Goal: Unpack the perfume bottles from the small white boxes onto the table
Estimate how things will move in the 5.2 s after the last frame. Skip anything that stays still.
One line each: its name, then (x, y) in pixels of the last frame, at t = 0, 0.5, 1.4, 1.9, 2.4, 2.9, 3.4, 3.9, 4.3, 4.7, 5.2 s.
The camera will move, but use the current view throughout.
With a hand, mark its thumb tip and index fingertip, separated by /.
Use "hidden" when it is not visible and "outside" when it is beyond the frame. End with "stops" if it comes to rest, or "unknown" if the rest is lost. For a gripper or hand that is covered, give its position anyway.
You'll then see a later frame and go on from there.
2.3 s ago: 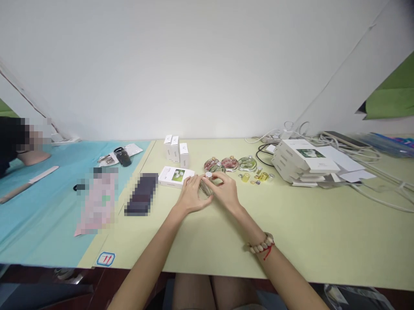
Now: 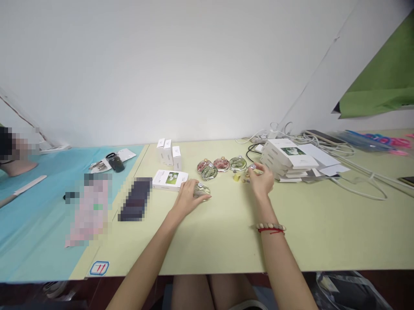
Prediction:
round green perfume bottle: (202, 190) (202, 191) (206, 186) (202, 181) (211, 177) (208, 175) (213, 177) stops
white perfume box with green picture: (170, 180) (170, 180) (170, 180) (170, 180) (170, 180) (172, 182) (175, 182) (179, 183) (188, 181) (186, 177) (191, 174)
white cardboard insert: hidden hidden hidden hidden hidden hidden hidden hidden (205, 175) (201, 173) (213, 171)
left hand: (209, 197)/(200, 186) (205, 196)/(202, 185) (211, 199)/(205, 176) (202, 192)/(196, 174) (192, 187)/(183, 174) (188, 189)/(185, 177) (187, 179)/(189, 178) (193, 182)/(194, 180) (195, 186)/(183, 170) (193, 182)/(184, 171) (190, 180)/(184, 170)
right hand: (250, 168)/(254, 164) (244, 172)/(247, 168) (213, 174)/(213, 170) (206, 185)/(206, 176) (216, 179)/(215, 172) (207, 180)/(209, 178) (196, 190)/(192, 185) (197, 188)/(195, 185) (208, 174)/(209, 173) (201, 180)/(200, 173) (223, 168)/(221, 166)

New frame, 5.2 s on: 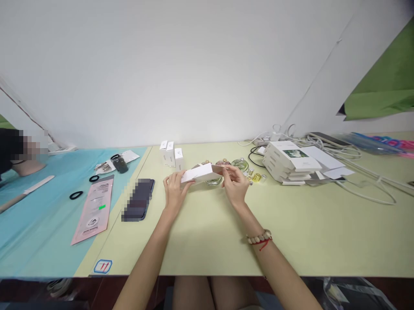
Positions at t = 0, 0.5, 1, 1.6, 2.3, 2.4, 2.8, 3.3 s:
white perfume box with green picture: (193, 176) (181, 173) (187, 182) (198, 185) (200, 194) (200, 195) (203, 198) (205, 198)
white cardboard insert: (214, 172) (204, 180) (231, 153) (344, 162) (330, 164) (330, 164) (328, 164) (362, 175)
left hand: (192, 182)/(186, 172) (179, 179)/(174, 176) (187, 183)/(181, 185) (196, 189)/(191, 188) (193, 188)/(192, 184) (193, 188)/(192, 184) (195, 191)/(196, 186) (197, 192)/(197, 190)
right hand: (224, 170)/(222, 168) (223, 170)/(223, 170) (254, 155)/(253, 151) (349, 157)/(356, 152) (335, 171)/(331, 160) (335, 171)/(330, 160) (338, 167)/(340, 160) (347, 183)/(390, 180)

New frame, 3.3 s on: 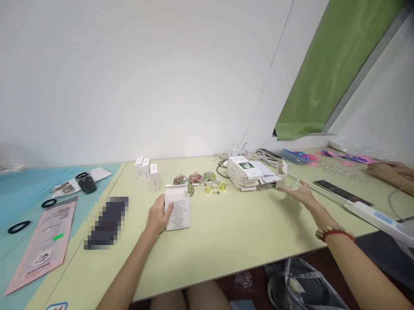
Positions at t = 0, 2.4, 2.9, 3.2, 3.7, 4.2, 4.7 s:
white perfume box with green picture: (177, 208) (175, 207) (178, 208) (194, 214) (235, 150) (247, 163) (252, 163)
white cardboard insert: (285, 178) (266, 164) (267, 165) (267, 165) hidden hidden hidden
left hand: (171, 204)/(171, 202) (168, 200)/(169, 199) (172, 204)/(173, 200) (189, 221)/(186, 211) (179, 205)/(176, 196) (180, 207)/(182, 205) (167, 198)/(158, 192)
right hand: (279, 186)/(301, 181) (269, 173)/(273, 165) (274, 164)/(276, 157) (219, 223)/(206, 186) (247, 162)/(239, 150) (241, 174)/(245, 157) (179, 210)/(178, 213)

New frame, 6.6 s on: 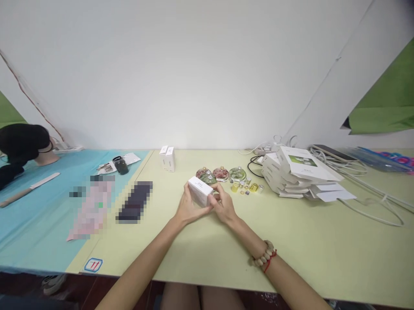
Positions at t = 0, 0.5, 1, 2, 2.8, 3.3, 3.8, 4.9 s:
small white perfume box: (201, 192) (191, 193) (191, 196) (187, 193) (187, 194) (185, 191) (188, 194) (171, 185)
left hand: (210, 206)/(194, 182) (199, 202)/(194, 182) (201, 208)/(208, 190) (197, 204)/(200, 185) (198, 205)/(201, 186) (193, 200)/(194, 181) (196, 206)/(203, 187) (205, 204)/(203, 184)
right hand: (207, 197)/(208, 192) (196, 206)/(196, 196) (204, 205)/(202, 194) (201, 202)/(203, 193) (202, 207)/(199, 199) (205, 198)/(203, 197) (201, 200)/(199, 197) (206, 194)/(206, 188)

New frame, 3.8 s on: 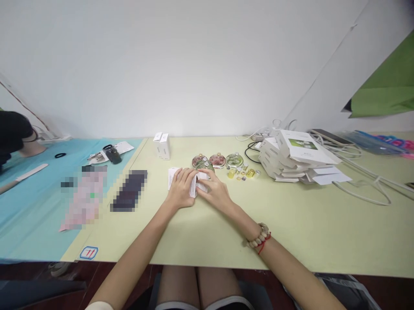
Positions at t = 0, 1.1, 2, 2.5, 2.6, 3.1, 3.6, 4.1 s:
small white perfume box: (183, 182) (165, 172) stops
small perfume cap: hidden (204, 176) (205, 175) (211, 174) (212, 174) (250, 164) (254, 170) (251, 172)
left hand: (192, 193)/(199, 174) (201, 191)/(199, 171) (207, 192)/(204, 183) (208, 195)/(203, 185) stops
right hand: (197, 187)/(195, 184) (202, 181)/(202, 175) (206, 179)/(201, 168) (209, 175)/(204, 170) (209, 175)/(204, 170) (245, 164)/(246, 157) (247, 172)/(252, 168) (247, 173)/(251, 172)

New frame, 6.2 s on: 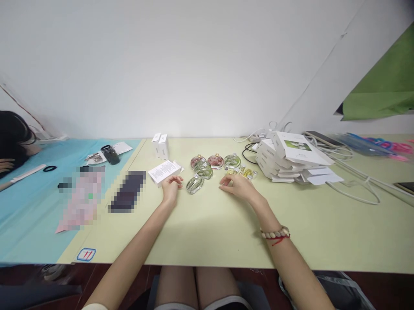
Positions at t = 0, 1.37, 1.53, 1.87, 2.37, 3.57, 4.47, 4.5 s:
left hand: (178, 183)/(179, 182) (179, 180)/(172, 182) (177, 178)/(171, 181) (176, 178)/(170, 181) (177, 179)/(170, 181) (177, 178)/(170, 181) (199, 185)/(194, 177) (201, 187)/(195, 178)
right hand: (223, 187)/(222, 185) (195, 194)/(190, 182) (195, 191)/(193, 182) (197, 188)/(195, 180) (219, 173)/(217, 170) (236, 165)/(233, 181) (220, 171)/(227, 182) (220, 171)/(227, 182)

